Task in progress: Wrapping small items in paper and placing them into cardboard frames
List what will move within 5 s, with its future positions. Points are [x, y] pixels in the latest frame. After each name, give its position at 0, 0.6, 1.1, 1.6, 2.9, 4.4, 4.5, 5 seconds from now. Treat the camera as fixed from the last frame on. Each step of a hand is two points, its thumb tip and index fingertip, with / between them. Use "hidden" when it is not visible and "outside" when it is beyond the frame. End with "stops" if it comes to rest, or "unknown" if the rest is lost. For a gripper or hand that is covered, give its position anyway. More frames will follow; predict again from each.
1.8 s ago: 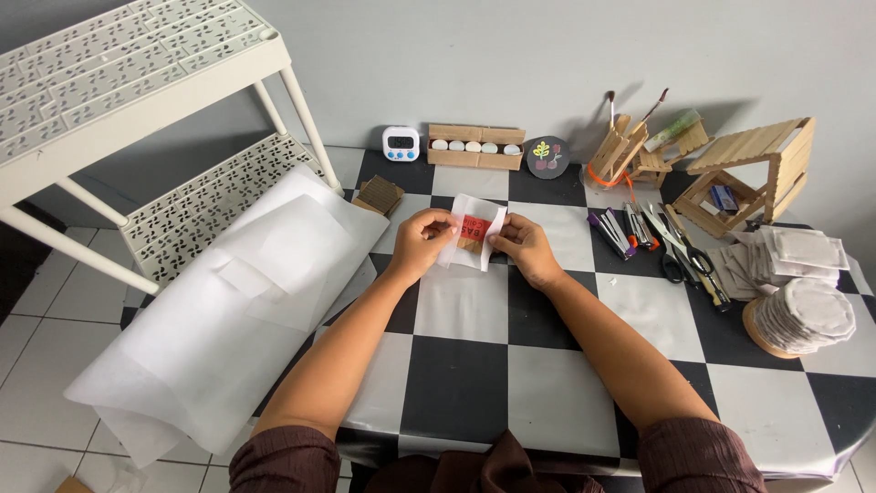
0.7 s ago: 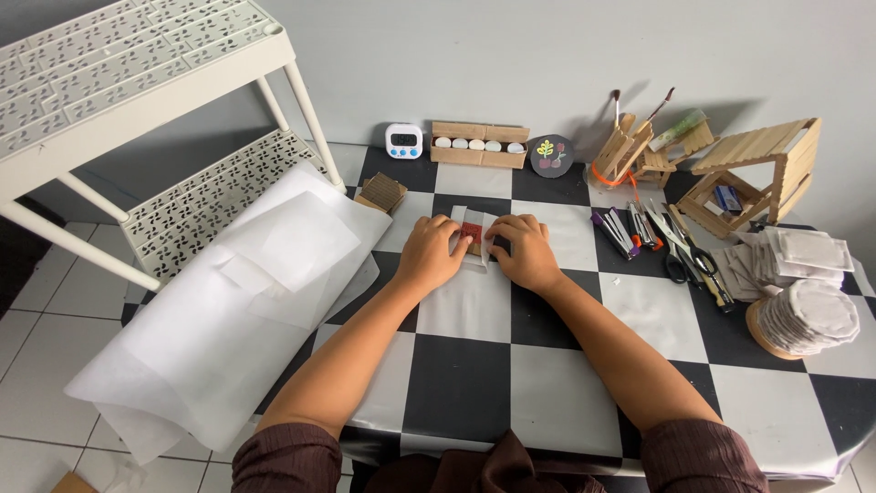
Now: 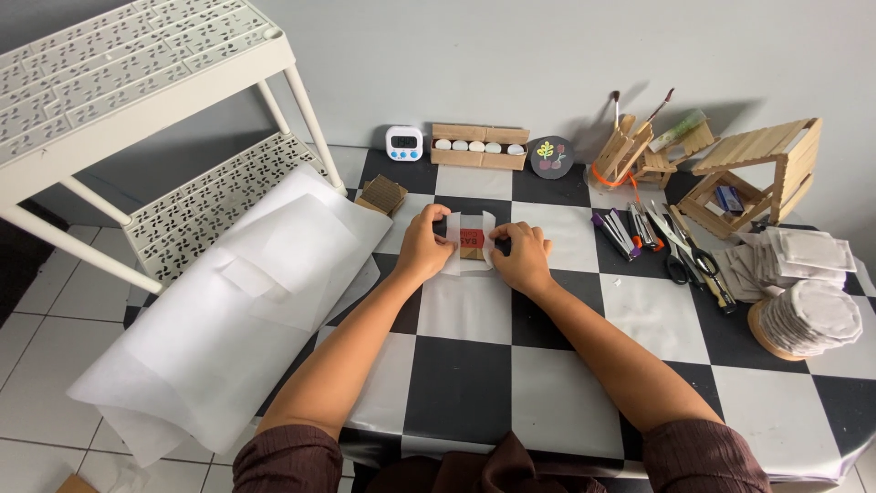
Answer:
purple stapler: [616, 234] [616, 234] [616, 234] [616, 234] [616, 234] [505, 248] stops
left hand: [450, 245]/[444, 216] [456, 243]/[443, 227] [462, 240]/[479, 243] [453, 245]/[489, 231] [447, 236]/[479, 215] [457, 251]/[490, 240] [458, 252]/[491, 240] [456, 255]/[461, 206]
right hand: [494, 254]/[495, 239] [491, 250]/[499, 235] [488, 247]/[508, 216] [487, 247]/[500, 216] [517, 225]/[518, 210] [493, 251]/[498, 243] stops

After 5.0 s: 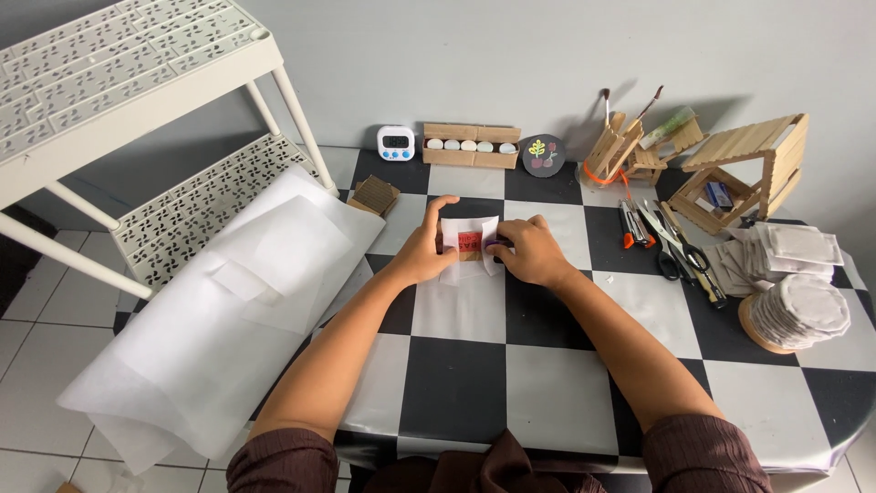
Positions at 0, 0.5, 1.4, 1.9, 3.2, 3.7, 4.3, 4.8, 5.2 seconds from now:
red-printed cardboard piece in white paper wrap: [469, 246] [449, 205] [468, 207] [471, 201] [447, 209] [473, 215] stops
purple stapler: [498, 246] [515, 229] [520, 233] [490, 238] [541, 211] [564, 216] stops
left hand: [451, 253]/[455, 204] [454, 218]/[440, 203] [461, 226]/[453, 218] [468, 220]/[458, 211] [451, 221]/[415, 200] [468, 234]/[458, 213] [456, 225]/[452, 219] stops
right hand: [489, 247]/[495, 241] [485, 242]/[491, 223] [507, 212]/[503, 212] [485, 228]/[478, 226] [525, 222]/[541, 194] [495, 231]/[494, 223] [499, 224]/[497, 218] [493, 227]/[496, 223] [493, 230]/[495, 224]

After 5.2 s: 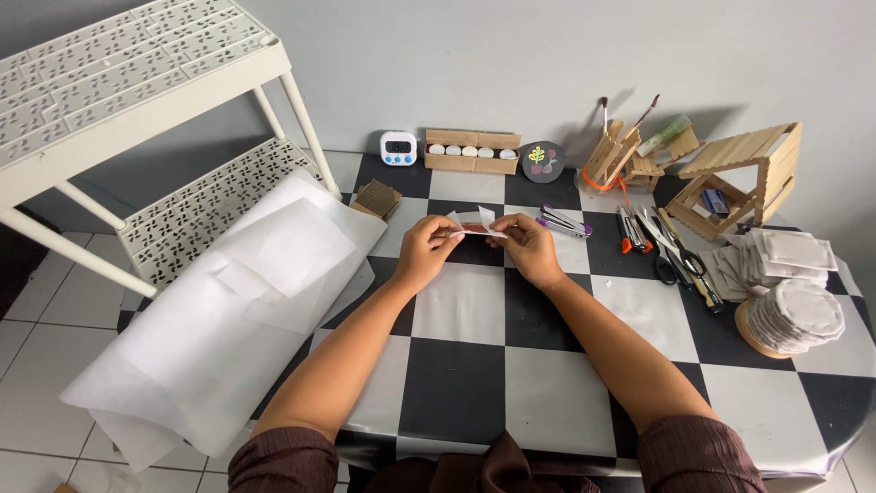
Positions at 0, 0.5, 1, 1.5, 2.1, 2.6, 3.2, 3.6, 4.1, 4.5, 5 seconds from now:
left hand: [461, 233]/[459, 228] [463, 230]/[459, 228] [463, 231]/[461, 229] [462, 228]/[461, 227] [458, 230]/[459, 226] [455, 229]/[454, 227] [458, 227]/[454, 227] [455, 228]/[451, 226] [452, 231]/[432, 204] [453, 234]/[438, 208] [453, 234]/[440, 210]

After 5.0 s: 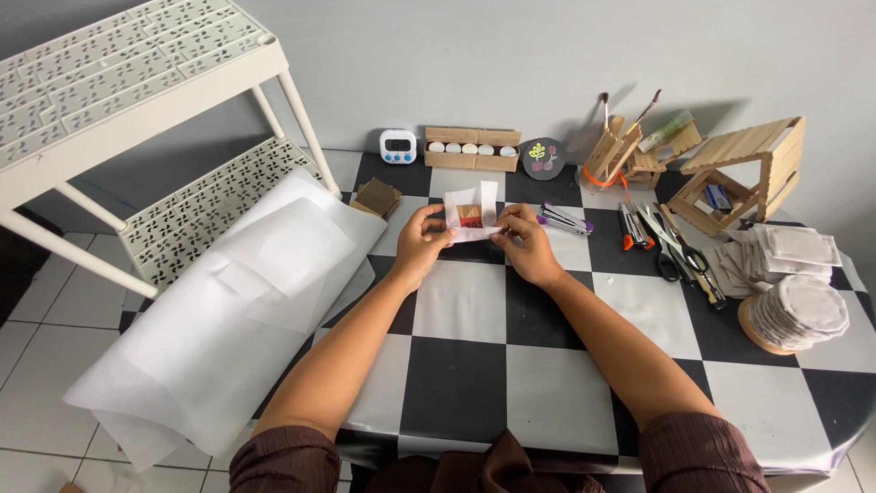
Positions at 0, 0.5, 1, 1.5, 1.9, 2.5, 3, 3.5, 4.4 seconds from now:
purple stapler: [565, 219] [565, 219] [565, 219] [565, 219] [565, 219] [538, 219] [503, 231] [505, 227] [493, 244]
left hand: [454, 231]/[440, 207] [456, 232]/[447, 215] [455, 236]/[440, 206] [456, 249]/[481, 238] [455, 249]/[481, 228] [448, 239]/[470, 216] [461, 242]/[482, 217] [467, 246]/[472, 213] [473, 242]/[464, 223]
right hand: [491, 236]/[493, 233] [491, 234]/[488, 232] [496, 231]/[494, 217] [496, 233]/[507, 227] [501, 227]/[502, 222] [528, 228]/[538, 206] [494, 227]/[492, 226] [500, 227]/[495, 227] [478, 252]/[483, 245]

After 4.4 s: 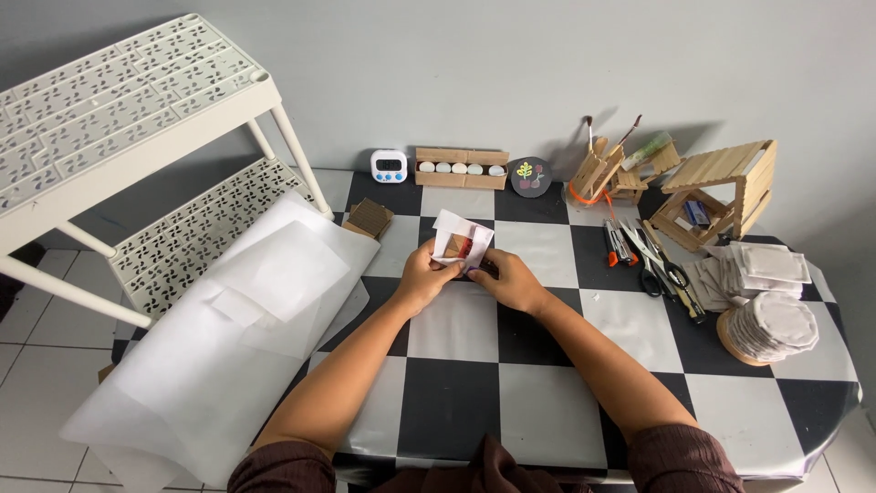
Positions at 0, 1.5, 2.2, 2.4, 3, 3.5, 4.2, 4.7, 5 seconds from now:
red-printed cardboard piece in white paper wrap: [461, 242] [447, 243] [473, 243] [466, 248] [466, 244] [472, 223] stops
purple stapler: [483, 266] [515, 234] [553, 237] stops
left hand: [464, 264]/[455, 245] [451, 251]/[428, 225] [445, 274]/[455, 243] [452, 256]/[451, 244] [451, 247]/[448, 244] [458, 224]/[453, 223] stops
right hand: [470, 273]/[474, 265] [507, 248]/[512, 221] [491, 251]/[485, 238] [489, 249]/[489, 243] [484, 252]/[486, 242] [491, 230]/[492, 228] stops

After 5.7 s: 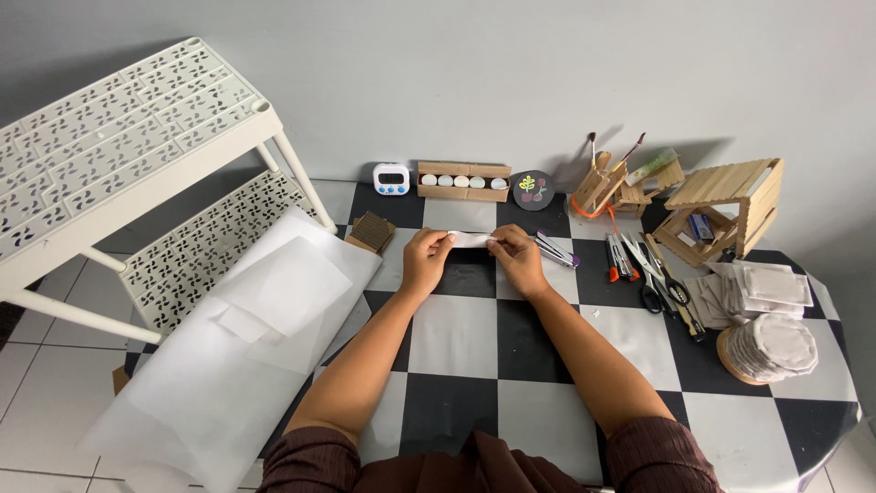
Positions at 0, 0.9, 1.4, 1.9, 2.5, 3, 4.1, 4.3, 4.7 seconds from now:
red-printed cardboard piece in white paper wrap: [469, 240] [468, 239] [471, 239] [471, 242] [467, 233] [459, 225] [474, 243] stops
purple stapler: [556, 251] [556, 251] [556, 251] [556, 251] [556, 251] [531, 246] [498, 244] [498, 245] [494, 253]
left hand: [454, 236]/[450, 237] [447, 240]/[412, 203] [450, 246]/[426, 204] [453, 253]/[455, 225] [449, 252]/[467, 241] [447, 243]/[459, 229] [460, 259]/[457, 237] [461, 260]/[457, 230] [463, 258]/[461, 236]
right hand: [487, 242]/[487, 241] [486, 245]/[489, 241] [489, 243]/[499, 231] [488, 248]/[499, 223] [504, 238]/[505, 227] [520, 251]/[542, 228] [494, 241]/[488, 243] [492, 243]/[488, 245] [483, 252]/[487, 249]

